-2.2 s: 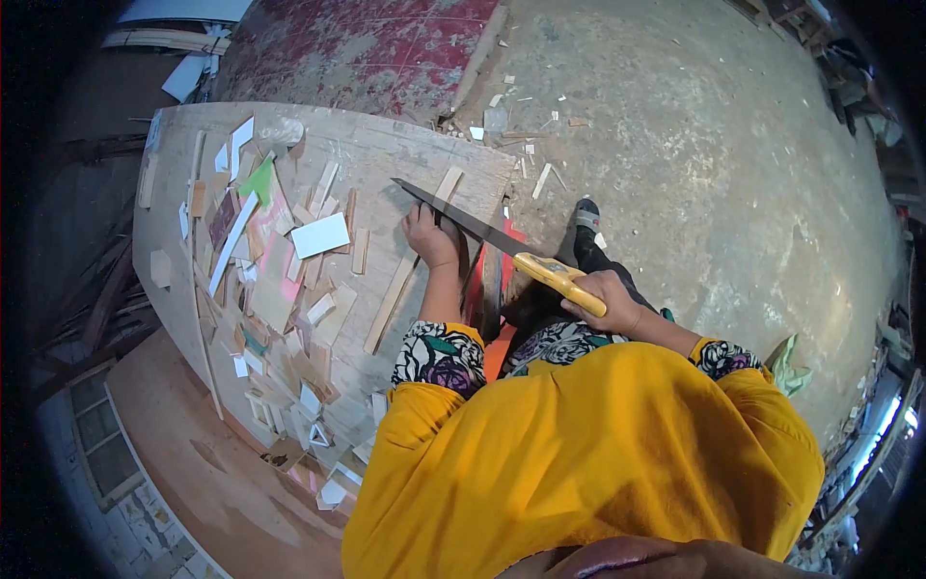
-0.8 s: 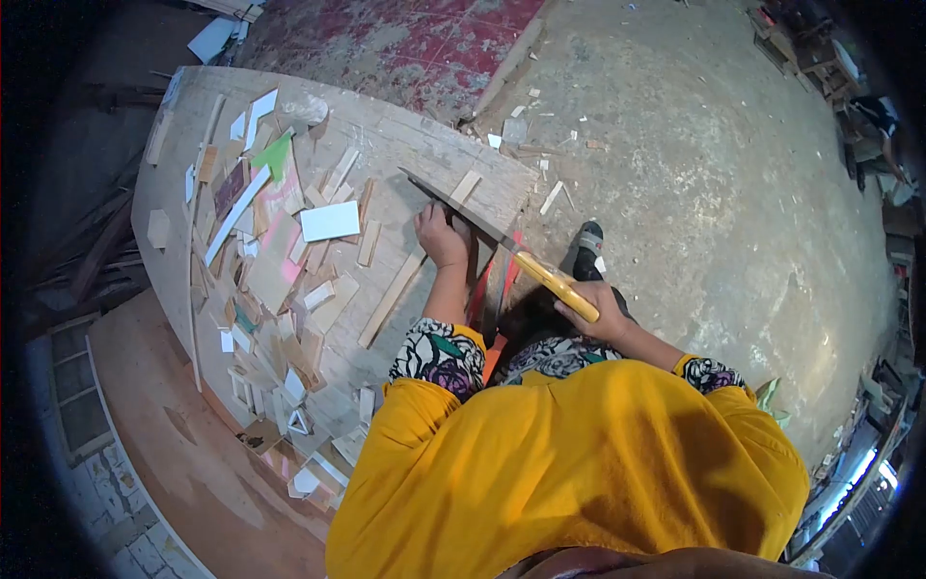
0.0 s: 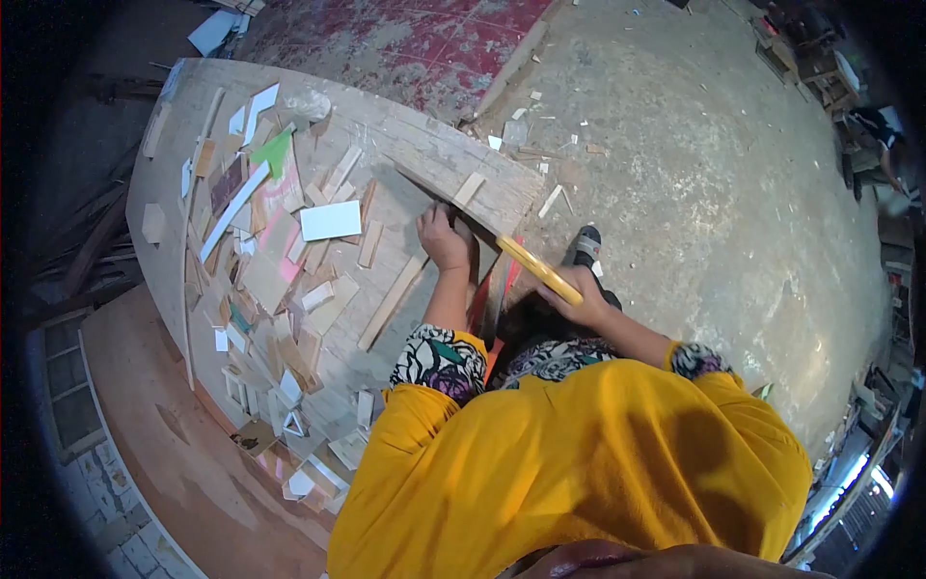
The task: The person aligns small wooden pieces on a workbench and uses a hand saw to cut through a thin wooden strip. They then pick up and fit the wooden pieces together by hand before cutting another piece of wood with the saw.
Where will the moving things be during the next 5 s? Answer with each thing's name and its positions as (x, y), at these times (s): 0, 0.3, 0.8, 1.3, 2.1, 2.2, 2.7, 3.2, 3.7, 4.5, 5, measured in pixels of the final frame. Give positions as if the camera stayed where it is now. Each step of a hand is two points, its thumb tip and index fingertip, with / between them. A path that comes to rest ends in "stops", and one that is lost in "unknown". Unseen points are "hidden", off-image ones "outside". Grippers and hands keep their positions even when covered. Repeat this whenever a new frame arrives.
hand saw with yellow handle: (492, 236) (461, 214) (494, 239) (485, 232) (495, 240) (490, 234) (503, 240) (517, 251) (518, 255) (531, 258) (557, 283)
long thin wooden strip: (418, 261) (416, 263) (430, 272) (426, 269) (427, 264) (426, 261) (435, 270) (440, 269) (429, 266) (443, 266) (442, 265)
left hand: (454, 219)/(448, 208) (450, 217)/(446, 209) (470, 229)/(465, 219) (466, 227)/(462, 216) (464, 225)/(455, 211) (458, 223)/(448, 210) (468, 230)/(458, 217) (476, 230)/(466, 218) (463, 227)/(450, 217) (476, 224)/(462, 215) (474, 226)/(466, 220)
right hand: (540, 292)/(543, 288) (510, 264)/(521, 261) (539, 300)/(549, 297) (532, 287)/(538, 284) (545, 301)/(551, 298) (538, 296)/(543, 290) (549, 302)/(552, 292) (566, 312)/(568, 306) (565, 324)/(567, 316) (577, 326)/(582, 322) (602, 350)/(610, 349)

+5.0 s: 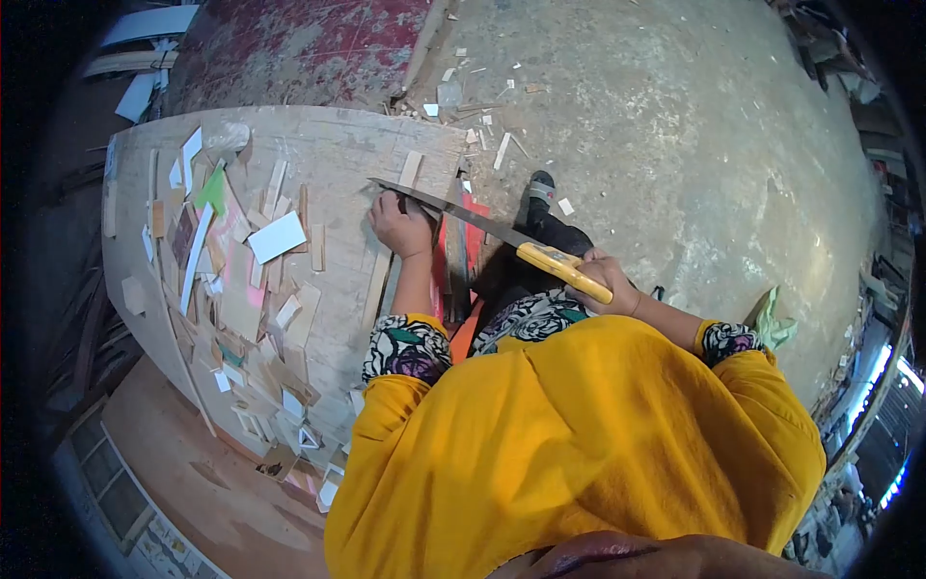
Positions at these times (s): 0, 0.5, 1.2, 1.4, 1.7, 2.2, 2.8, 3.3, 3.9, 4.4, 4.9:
hand saw with yellow handle: (503, 233) (505, 237) (489, 229) (486, 233) (436, 204) (457, 220) (459, 228) (482, 246) (473, 230) (501, 242) (505, 238)
long thin wooden strip: (386, 248) (384, 254) (381, 254) (380, 255) (375, 250) (373, 249) (372, 260) (392, 267) stops
left hand: (407, 199)/(397, 197) (405, 199)/(393, 195) (398, 199)/(388, 194) (395, 200)/(388, 194) (391, 198)/(380, 190) (389, 198)/(379, 190) (392, 201)/(379, 193) (405, 210)/(396, 202) stops
right hand: (569, 292)/(578, 289) (571, 302)/(580, 296) (560, 291)/(571, 285) (554, 295)/(564, 292) (502, 252)/(510, 244) (522, 279)/(527, 277) (528, 278)/(525, 243) (548, 295)/(531, 277) (542, 279)/(528, 261) (574, 289)/(561, 277) (576, 285)/(564, 272)

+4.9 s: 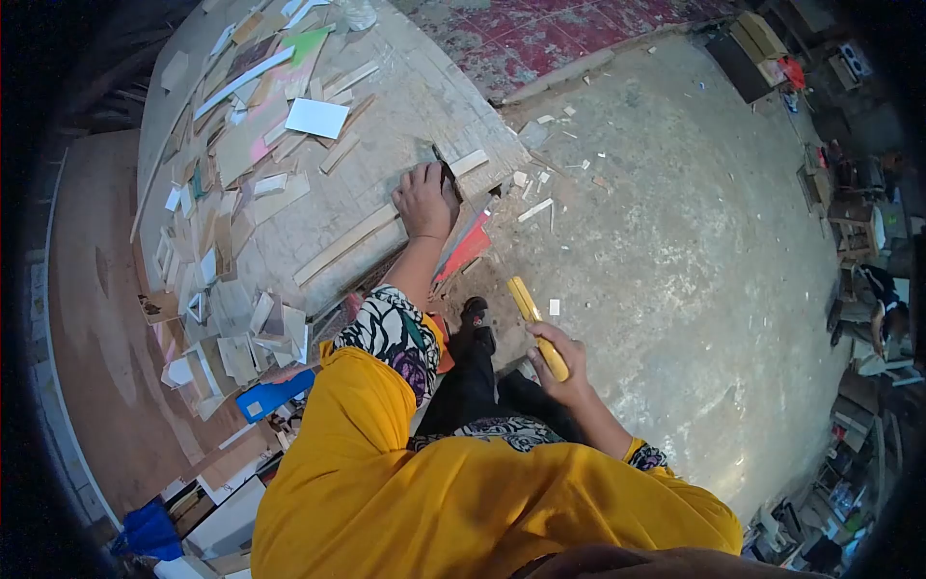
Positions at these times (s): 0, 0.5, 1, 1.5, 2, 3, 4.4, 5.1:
hand saw with yellow handle: (502, 263) (485, 238) (489, 243) (492, 248) (473, 201) (498, 153) (334, 85) (334, 85)
long thin wooden strip: (389, 214) (389, 212) (388, 216) (388, 215) (370, 224) (361, 230) (369, 224) (362, 231)
short wooden block: hidden hidden hidden hidden (455, 126) (455, 126) (452, 137) (425, 181)
left hand: (445, 183)/(440, 168) (442, 185)/(437, 168) (440, 182)/(434, 167) (442, 183)/(435, 166) (447, 186)/(442, 171) (454, 188)/(446, 171) (413, 207)/(403, 186) (410, 205)/(403, 186)
right hand: (532, 348)/(531, 327) (511, 314)/(509, 293) (518, 322)/(515, 299) (516, 326)/(517, 303) (504, 281)/(503, 251) (556, 257)/(544, 225) (459, 148)/(470, 129) (445, 184)/(431, 162)

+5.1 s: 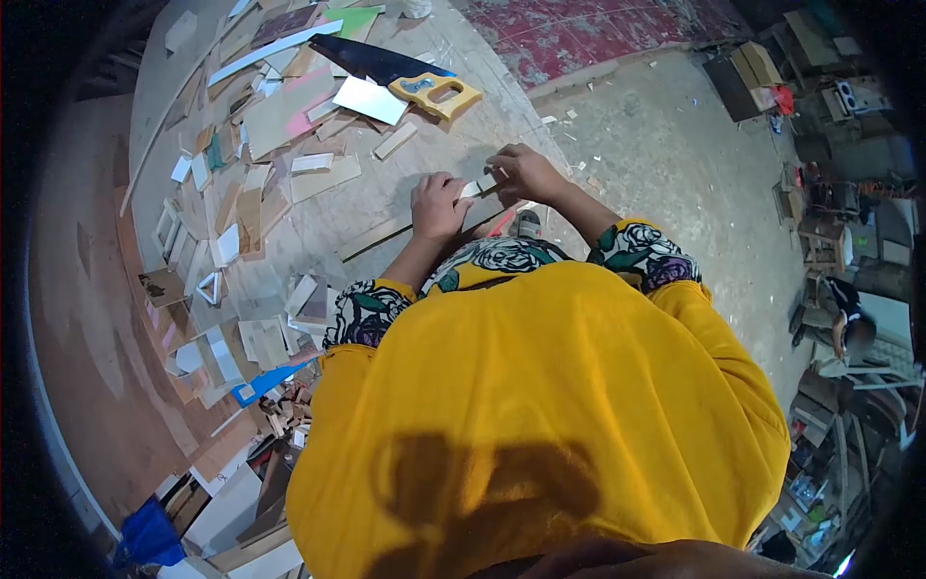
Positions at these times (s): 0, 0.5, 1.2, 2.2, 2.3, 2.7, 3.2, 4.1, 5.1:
hand saw with yellow handle: (394, 72) (394, 72) (394, 72) (394, 72) (394, 72) (394, 72) (394, 72) (479, 85) (520, 235)
long thin wooden strip: (420, 220) (423, 219) (424, 220) (427, 207) (427, 207) (427, 205) (425, 206) (429, 204) (433, 204)
short wooden block: (488, 182) (494, 179) (495, 179) (501, 169) (502, 169) (499, 168) (468, 130) (339, 137) (339, 137)
left hand: (469, 201)/(463, 183) (471, 200)/(464, 182) (472, 190)/(466, 180) (483, 188)/(482, 181) (482, 189)/(481, 181) stops
right hand: (502, 186)/(491, 165) (515, 186)/(507, 168) (516, 184)/(508, 167) (522, 174)/(514, 160) (521, 174)/(514, 161) (520, 178)/(511, 159) (485, 144)/(480, 126) (516, 148)/(519, 136) (528, 295)/(535, 300)

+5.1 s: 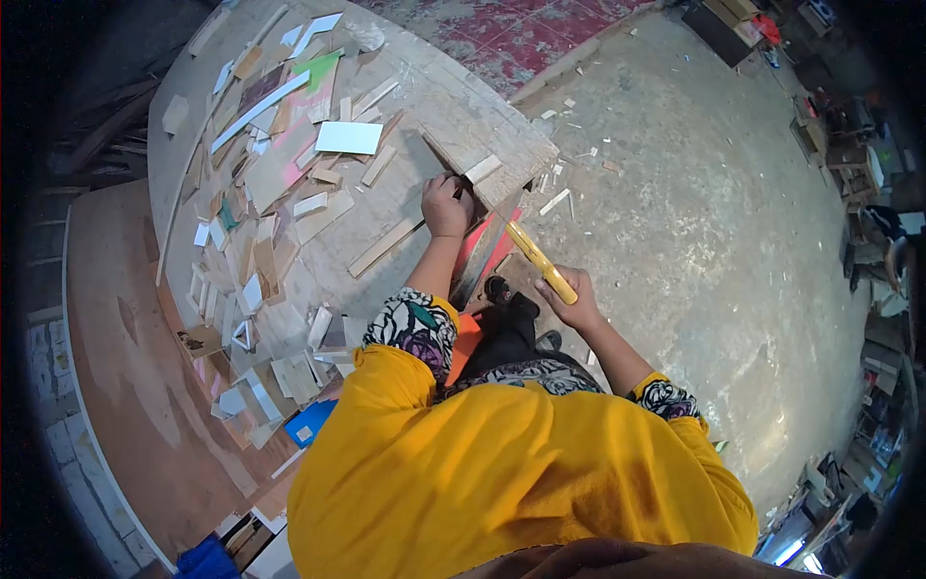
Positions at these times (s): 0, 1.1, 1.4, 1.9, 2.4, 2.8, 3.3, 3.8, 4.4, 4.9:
hand saw with yellow handle: (505, 223) (491, 204) (496, 217) (507, 225) (509, 230) (508, 232) (502, 229) (497, 221) (509, 233) (498, 210)
right hand: (535, 286)/(544, 290) (523, 268)/(530, 273) (529, 286)/(539, 290) (542, 296)/(553, 302) (539, 305)/(547, 306) (538, 308)/(547, 311) (535, 302)/(547, 310) (530, 300)/(538, 300) (544, 308)/(552, 310) (530, 290)/(541, 297)

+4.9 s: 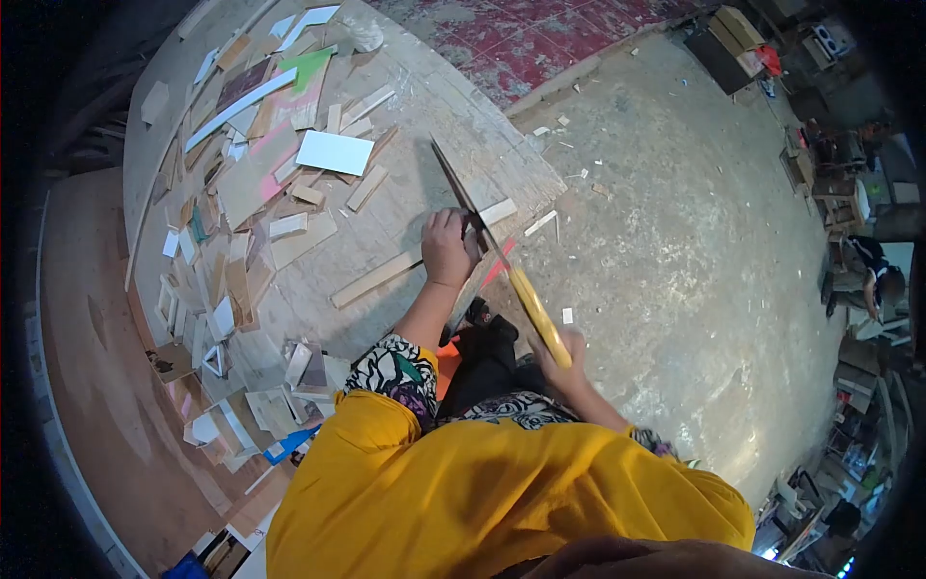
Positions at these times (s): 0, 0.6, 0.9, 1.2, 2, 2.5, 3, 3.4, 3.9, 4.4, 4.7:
hand saw with yellow handle: (505, 261) (492, 244) (502, 251) (508, 268) (521, 280) (518, 294) (523, 279) (505, 253) (508, 265) (498, 231) (541, 282)
long thin wooden strip: (422, 253) (416, 246) (423, 242) (420, 239) (423, 238) (417, 233) (413, 227) (413, 226) (415, 227) (396, 237) (396, 238)
left hand: (469, 231)/(465, 216) (463, 219)/(457, 206) (470, 222)/(465, 206) (465, 214)/(459, 197) (472, 221)/(466, 203) (461, 206)/(454, 190) (457, 198)/(448, 183) (455, 199)/(449, 180) (460, 202)/(455, 188) stops
right hand: (529, 342)/(539, 349) (523, 319)/(531, 324) (521, 327)/(531, 334) (531, 345)/(543, 356) (542, 354)/(554, 359) (538, 368)/(545, 371) (545, 354)/(555, 359) (528, 325)/(534, 325) (535, 342)/(542, 344) (528, 304)/(530, 307) (569, 356)/(577, 360)

